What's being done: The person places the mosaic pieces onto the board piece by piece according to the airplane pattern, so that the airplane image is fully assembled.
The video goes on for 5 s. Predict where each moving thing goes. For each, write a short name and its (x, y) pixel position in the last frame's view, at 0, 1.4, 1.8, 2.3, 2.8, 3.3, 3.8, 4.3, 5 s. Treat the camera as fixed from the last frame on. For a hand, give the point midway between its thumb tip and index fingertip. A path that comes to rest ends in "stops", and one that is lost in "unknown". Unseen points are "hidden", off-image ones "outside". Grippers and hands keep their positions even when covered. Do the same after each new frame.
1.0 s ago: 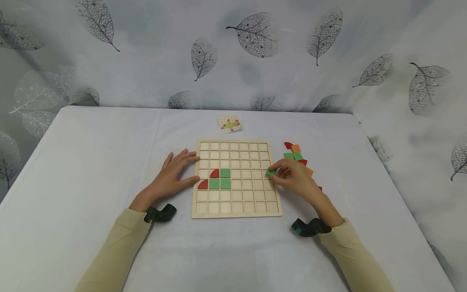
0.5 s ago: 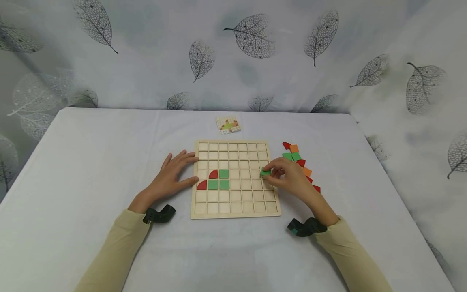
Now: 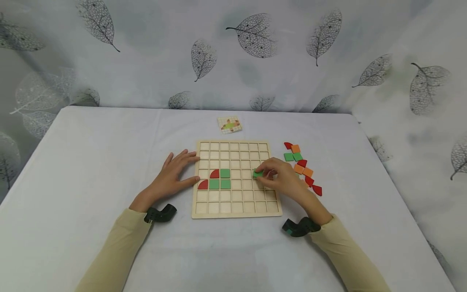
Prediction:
green square tile: (258, 174) (239, 175) stops
right hand: (259, 177) (240, 177) (237, 177) (241, 178) (246, 179) (254, 175) (266, 169) (275, 164) (287, 160)

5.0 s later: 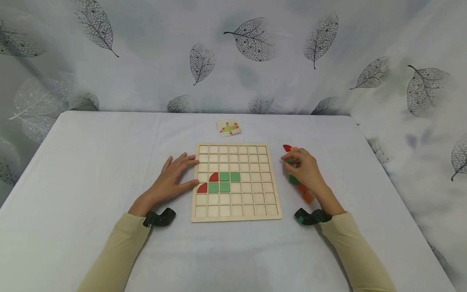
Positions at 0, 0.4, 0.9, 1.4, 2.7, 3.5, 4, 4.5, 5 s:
green square tile: (289, 160) (288, 160) (287, 162) (285, 164) (270, 171) (259, 179) (253, 183) (244, 186) (237, 187)
right hand: (286, 162) (288, 160) (288, 162) (287, 164) (271, 173) (260, 181) (253, 185) (244, 189) (239, 191)

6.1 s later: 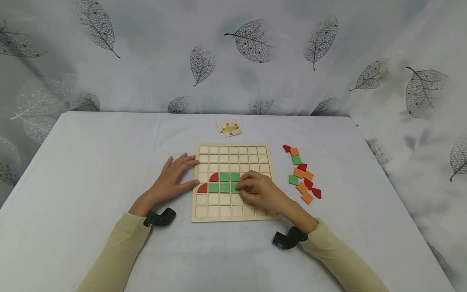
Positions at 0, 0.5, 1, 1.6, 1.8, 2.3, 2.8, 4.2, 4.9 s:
green square tile: (293, 180) (293, 180) (293, 180) (293, 180) (293, 180) hidden hidden (289, 181) (282, 180)
right hand: (241, 192) (246, 191) (257, 192) (267, 194) (269, 193) (276, 189) (288, 184) (292, 183) (285, 183)

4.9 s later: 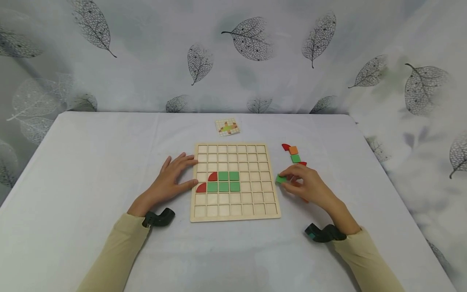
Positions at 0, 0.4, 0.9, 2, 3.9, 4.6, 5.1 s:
green square tile: (281, 179) (275, 178) (264, 180) (250, 177) (245, 176) stops
right hand: (284, 182) (277, 181) (267, 182) (252, 179) (253, 179) (264, 174) (272, 169)

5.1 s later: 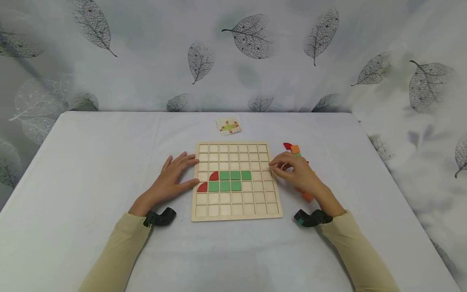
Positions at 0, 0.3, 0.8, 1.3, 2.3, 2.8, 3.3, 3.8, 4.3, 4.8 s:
green square tile: (298, 155) (298, 155) (298, 155) (298, 155) (294, 161) (291, 163) (290, 164) (286, 166) (281, 168) (276, 172)
right hand: (274, 168) (277, 167) (283, 163) (292, 161) (294, 162) (293, 164) (291, 166) (288, 168) (282, 170) (276, 175)

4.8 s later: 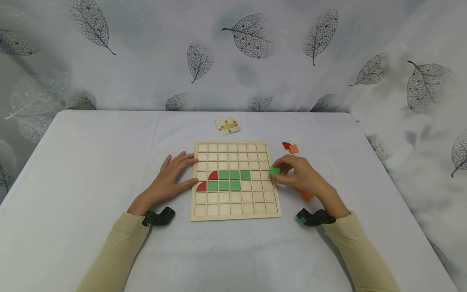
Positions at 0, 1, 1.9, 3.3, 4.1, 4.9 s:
green square tile: (275, 171) (260, 180) (249, 184) stops
right hand: (276, 174) (261, 183) (250, 186) (250, 186) (270, 172) (287, 155)

